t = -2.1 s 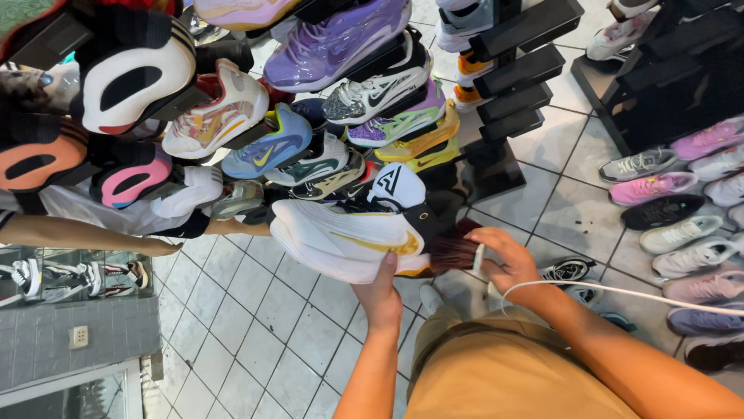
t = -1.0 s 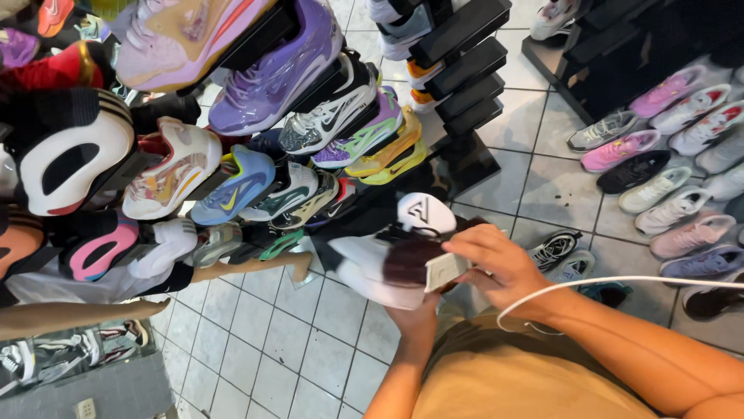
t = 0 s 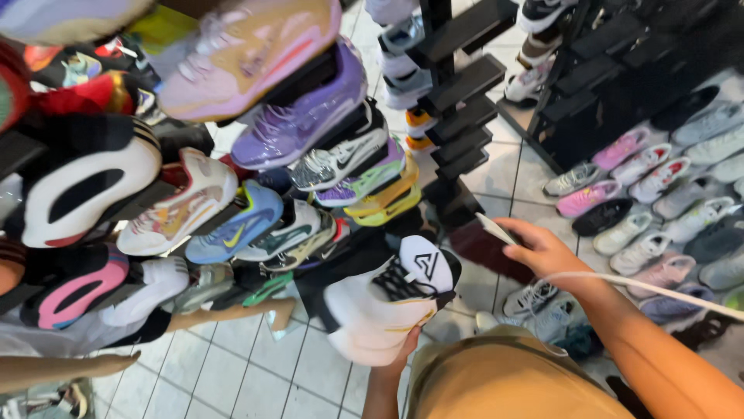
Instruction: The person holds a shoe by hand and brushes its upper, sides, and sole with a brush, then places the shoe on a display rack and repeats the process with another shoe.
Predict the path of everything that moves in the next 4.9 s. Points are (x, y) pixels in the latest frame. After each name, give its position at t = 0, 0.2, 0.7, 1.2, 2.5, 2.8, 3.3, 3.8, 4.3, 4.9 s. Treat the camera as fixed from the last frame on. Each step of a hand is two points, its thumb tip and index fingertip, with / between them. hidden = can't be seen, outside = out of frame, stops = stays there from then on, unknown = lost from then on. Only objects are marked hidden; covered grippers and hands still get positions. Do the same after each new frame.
white sneaker with gold swoosh and black heel: (386, 303) (357, 283) (346, 269) (427, 200) outside outside outside outside outside hidden
hand brush with dark red bristles: (486, 242) (483, 278) (419, 306) (516, 264) outside outside (570, 54) (561, 182) (556, 266) outside
left hand: (422, 330)/(396, 305) (386, 314)/(371, 294) (370, 311)/(357, 280) (365, 255)/(322, 182) outside outside (446, 138)/(420, 114) (393, 271)/(392, 262) (387, 273)/(382, 273) (401, 359)/(394, 358)
right hand: (505, 256)/(492, 233) (493, 252)/(470, 260) (399, 281)/(401, 260) (525, 217)/(529, 183) outside outside outside (605, 233)/(585, 254) (551, 248)/(566, 258) outside

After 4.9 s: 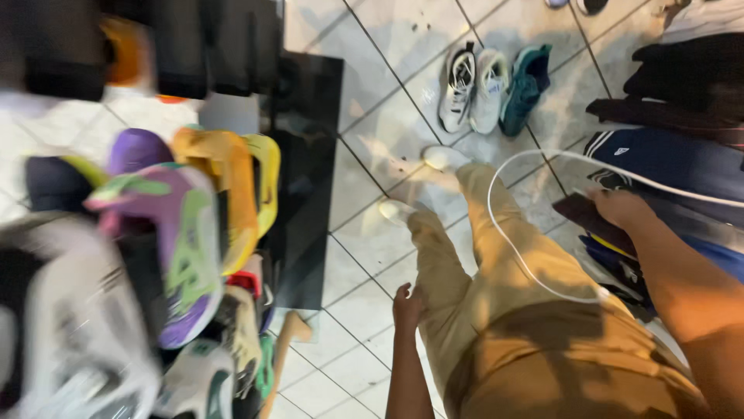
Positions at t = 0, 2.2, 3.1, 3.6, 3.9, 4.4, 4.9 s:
hand brush with dark red bristles: (591, 219) hidden (425, 164) (378, 191) (399, 201) (416, 178) (390, 165)
black and white sneaker with black swoosh: (458, 90) hidden (400, 214) (414, 222) (375, 217) (416, 217) (430, 221)
left hand: (419, 290)/(410, 288) (467, 275)/(450, 275) (395, 226)/(378, 235) (421, 213)/(392, 230) (387, 216)/(362, 236) (368, 219)/(376, 211) (376, 209)/(398, 194)

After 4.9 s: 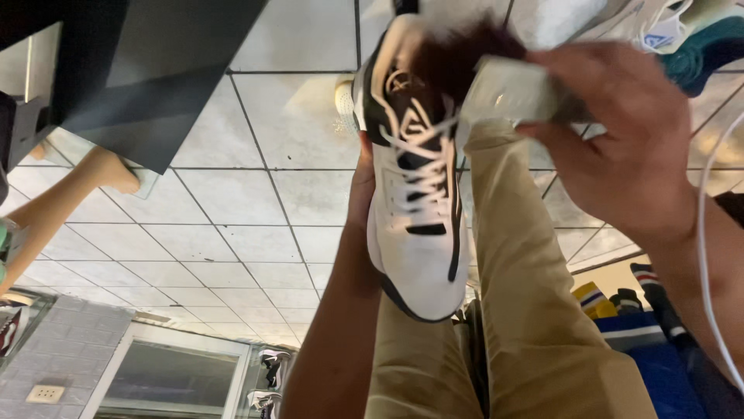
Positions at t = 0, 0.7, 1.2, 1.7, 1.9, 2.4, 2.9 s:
hand brush with dark red bristles: (482, 76) (495, 119) (430, 239) (496, 99) (472, 101) (496, 96) (399, 165)
black and white sneaker with black swoosh: (415, 175) (415, 214) (374, 171) (436, 236) (445, 218) (451, 189) (420, 216)
left hand: (369, 137)/(428, 132) (377, 170)/(418, 134) (360, 153)/(401, 133) (411, 239)/(447, 232) (416, 198)/(417, 169) (440, 239)/(401, 150) (439, 169)/(414, 141)
right hand: (516, 132)/(522, 87) (550, 125)/(542, 78) (482, 256)/(445, 221) (519, 105)/(500, 71) (517, 109)/(491, 64) (533, 80)/(484, 76) (427, 145)/(386, 132)

